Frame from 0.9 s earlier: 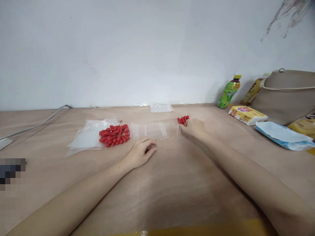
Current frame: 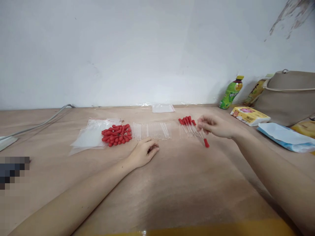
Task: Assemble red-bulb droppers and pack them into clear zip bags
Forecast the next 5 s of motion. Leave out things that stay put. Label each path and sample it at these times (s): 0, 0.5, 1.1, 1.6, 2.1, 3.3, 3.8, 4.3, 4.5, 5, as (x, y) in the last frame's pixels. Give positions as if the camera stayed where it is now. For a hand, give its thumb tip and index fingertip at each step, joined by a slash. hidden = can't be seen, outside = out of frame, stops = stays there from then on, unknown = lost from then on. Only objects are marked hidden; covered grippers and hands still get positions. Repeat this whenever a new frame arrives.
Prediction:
red-bulb glass dropper: (204, 137) (196, 126) (189, 128) (175, 124) (181, 124) stops
red rubber bulb: hidden hidden hidden hidden hidden (155, 142) (154, 141) (156, 147) (155, 148) (156, 150)
clear glass dropper tube: hidden hidden hidden hidden hidden (166, 139) (164, 141) (164, 145) (164, 147) (162, 148)
left hand: (158, 148)/(159, 150) (158, 149)/(159, 150) (158, 149)/(159, 149) (157, 148)/(159, 149) (145, 135)/(144, 135) (158, 146)/(160, 142) (157, 144)/(159, 142) (158, 148)/(160, 149) stops
right hand: (198, 131)/(200, 135) (197, 124)/(197, 124) (191, 128)/(191, 130) (175, 130)/(178, 134) (178, 126)/(179, 131) (171, 141)/(167, 140) (169, 143)/(165, 144) (171, 145)/(167, 146) (170, 147)/(168, 149) (165, 148)/(168, 154)

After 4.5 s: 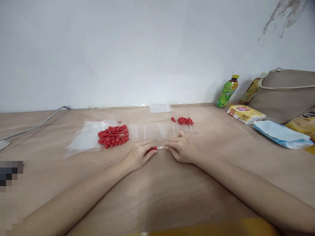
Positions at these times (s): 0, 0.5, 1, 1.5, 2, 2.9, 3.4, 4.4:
red rubber bulb: (153, 149) (153, 150) (171, 119) stops
clear glass dropper tube: (162, 147) (160, 149) (179, 124) (178, 124) (175, 125) (177, 127) stops
red rubber bulb: hidden hidden hidden hidden hidden (106, 125) (106, 126) (153, 142)
clear glass dropper tube: hidden hidden hidden hidden hidden (168, 132) (168, 136) (162, 141)
left hand: (157, 150)/(158, 151) (157, 151)/(158, 151) (155, 148)/(156, 140) (155, 149)/(157, 144) (155, 149)/(156, 147) (113, 122)/(110, 123) (115, 127)/(109, 128) (156, 147)/(156, 141)
right hand: (167, 147)/(166, 149) (163, 148)/(166, 154) (174, 133)/(178, 139) (178, 123)/(181, 127) (175, 127)/(179, 130) (171, 137)/(168, 133) (171, 140)/(168, 138) (169, 144)/(164, 143)

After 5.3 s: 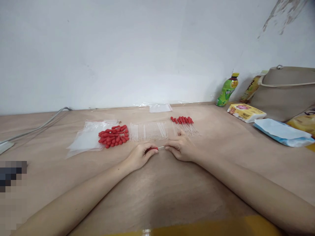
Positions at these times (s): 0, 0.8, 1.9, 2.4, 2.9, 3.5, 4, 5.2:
red rubber bulb: (154, 149) (153, 147) (173, 119) stops
clear glass dropper tube: (162, 147) (161, 147) (176, 124) stops
red rubber bulb: hidden hidden hidden (116, 124) (130, 131) (150, 142) (152, 146) (153, 147)
clear glass dropper tube: hidden hidden hidden hidden (168, 133) (163, 140) (161, 145) (162, 147)
left hand: (157, 149)/(159, 151) (158, 149)/(158, 147) (157, 148)/(155, 151) (121, 123)/(122, 123) unknown
right hand: (167, 147)/(164, 148) (164, 147)/(166, 152) (175, 128)/(177, 130) (174, 127)/(175, 128) (173, 136)/(170, 136) (169, 144)/(163, 141) (166, 147)/(160, 146) (167, 146)/(166, 148)

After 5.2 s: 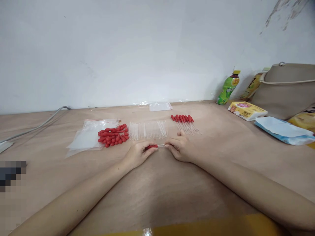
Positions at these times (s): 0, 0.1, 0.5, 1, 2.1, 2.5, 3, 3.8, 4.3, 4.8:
red rubber bulb: (153, 146) (153, 147) (152, 147) (182, 113) (178, 117) hidden hidden hidden hidden hidden
clear glass dropper tube: (162, 146) (162, 146) (162, 146) (189, 118) hidden hidden hidden hidden hidden hidden
red rubber bulb: hidden hidden hidden hidden hidden hidden (111, 126) (154, 140) (153, 139) (156, 145)
clear glass dropper tube: hidden hidden hidden hidden hidden (169, 132) (169, 131) (164, 140) (163, 139) (164, 144)
left hand: (157, 148)/(158, 147) (157, 149)/(158, 147) (157, 149)/(158, 148) (157, 150)/(158, 139) (155, 148)/(156, 148) (110, 126)/(116, 126) (112, 124)/(113, 126) (154, 142)/(156, 141) (156, 142)/(157, 141) (157, 146)/(160, 147)
right hand: (167, 145)/(166, 147) (166, 145)/(166, 148) (164, 146)/(167, 149) (187, 120)/(189, 125) (171, 126)/(172, 127) (176, 134)/(173, 133) (174, 134)/(171, 133) (172, 141)/(170, 141) (171, 143)/(169, 143) (171, 143)/(168, 145)

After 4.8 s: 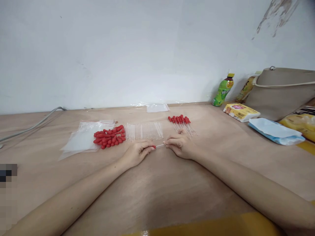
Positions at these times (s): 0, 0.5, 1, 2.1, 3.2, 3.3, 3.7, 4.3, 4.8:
red rubber bulb: (153, 147) (150, 143) (151, 148) (164, 123) hidden hidden hidden hidden hidden
clear glass dropper tube: (160, 145) (160, 143) (160, 146) (173, 129) hidden hidden hidden hidden hidden
bunch of clear glass tubes: (144, 130) (144, 130) (144, 130) (144, 130) (146, 131) (146, 131) (148, 131) (153, 129) (151, 130)
pile of red rubber bulbs: (110, 137) (110, 137) (110, 137) (110, 137) (110, 137) (110, 137) (110, 137) (110, 137) (99, 135)
left hand: (154, 147)/(157, 148) (153, 145)/(155, 143) (154, 149)/(156, 147) (153, 148)/(155, 137) (144, 137)/(140, 130) (143, 135)/(138, 128) (146, 134)/(139, 129) (158, 133)/(149, 130) (131, 129)/(128, 122)
right hand: (168, 144)/(165, 146) (168, 143)/(165, 143) (166, 146)/(165, 147) (175, 131)/(178, 134) (157, 129)/(164, 131) (156, 130)/(163, 132) (157, 130)/(162, 133) (167, 128)/(170, 130) (167, 130)/(170, 129)

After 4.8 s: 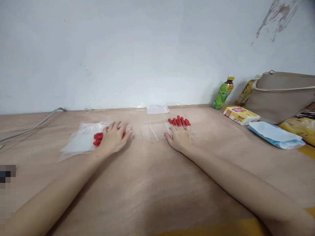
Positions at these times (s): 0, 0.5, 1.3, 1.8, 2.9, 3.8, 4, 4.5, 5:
red rubber bulb: hidden hidden (121, 123) (127, 119) (150, 147) (150, 148) (151, 146) (150, 144) (149, 143)
clear glass dropper tube: hidden hidden hidden hidden (169, 133) (161, 143) (161, 141) (160, 142) (158, 143)
pile of red rubber bulbs: (100, 138) (118, 136) (123, 136) stops
stack of clear zip bags: (84, 140) (86, 137) (94, 133) (97, 135) stops
left hand: (131, 131)/(129, 124) (121, 132)/(121, 129) (128, 123)/(128, 124) (129, 123)/(128, 121) (153, 151)/(152, 144) (150, 150)/(153, 148) (152, 148)/(155, 147) (152, 147)/(153, 144) (152, 146)/(152, 145)
right hand: (167, 132)/(170, 131) (169, 135)/(170, 133) (168, 135)/(170, 134) (168, 135)/(170, 134) (171, 133)/(173, 137) (168, 142)/(171, 143) (165, 145)/(164, 141) (165, 144)/(162, 142) (164, 146)/(160, 145)

